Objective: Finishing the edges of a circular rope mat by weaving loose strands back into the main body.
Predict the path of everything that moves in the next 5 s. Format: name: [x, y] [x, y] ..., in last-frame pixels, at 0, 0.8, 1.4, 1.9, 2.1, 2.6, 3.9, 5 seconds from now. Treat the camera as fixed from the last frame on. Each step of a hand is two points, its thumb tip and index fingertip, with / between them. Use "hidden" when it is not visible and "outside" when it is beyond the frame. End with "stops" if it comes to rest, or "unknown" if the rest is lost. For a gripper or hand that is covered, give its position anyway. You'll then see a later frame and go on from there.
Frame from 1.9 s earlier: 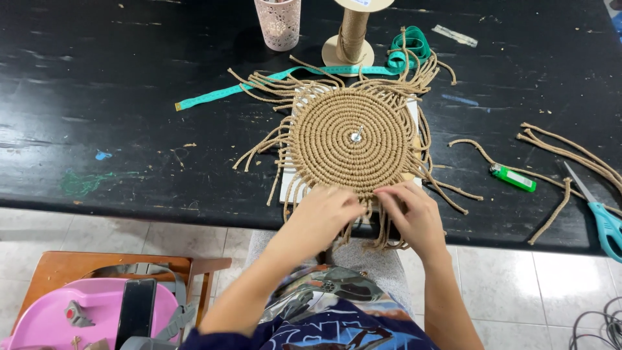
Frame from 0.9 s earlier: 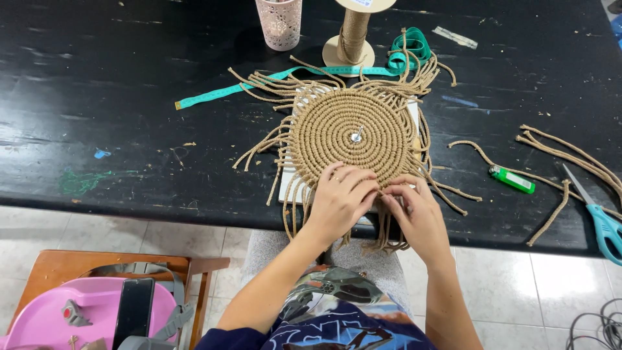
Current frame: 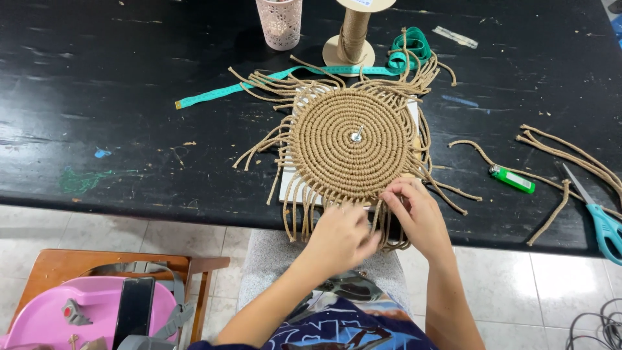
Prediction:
left hand: [380, 236]/[364, 238] [371, 196]/[369, 193] [373, 196]/[369, 194] [376, 194]/[374, 188] [377, 196]/[374, 190] [379, 191]/[372, 191] [370, 199]/[365, 196] [369, 202]/[368, 199]

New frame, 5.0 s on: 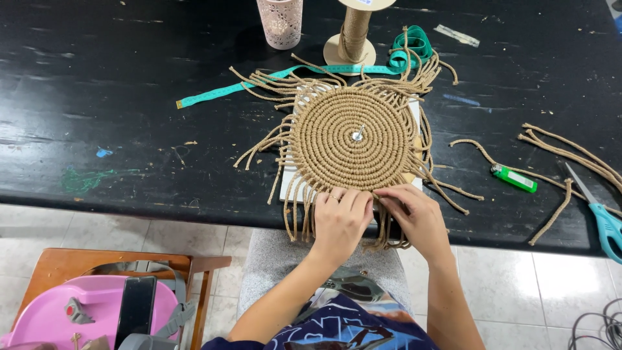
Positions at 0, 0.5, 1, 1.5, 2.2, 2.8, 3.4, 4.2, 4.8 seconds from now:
left hand: [368, 200]/[367, 198] [371, 204]/[367, 204] [370, 197]/[367, 197] [371, 197]/[366, 197] [375, 200]/[373, 189] [378, 201]/[379, 189] [376, 194]/[373, 188] [372, 213]/[362, 206] [362, 207]/[359, 205]

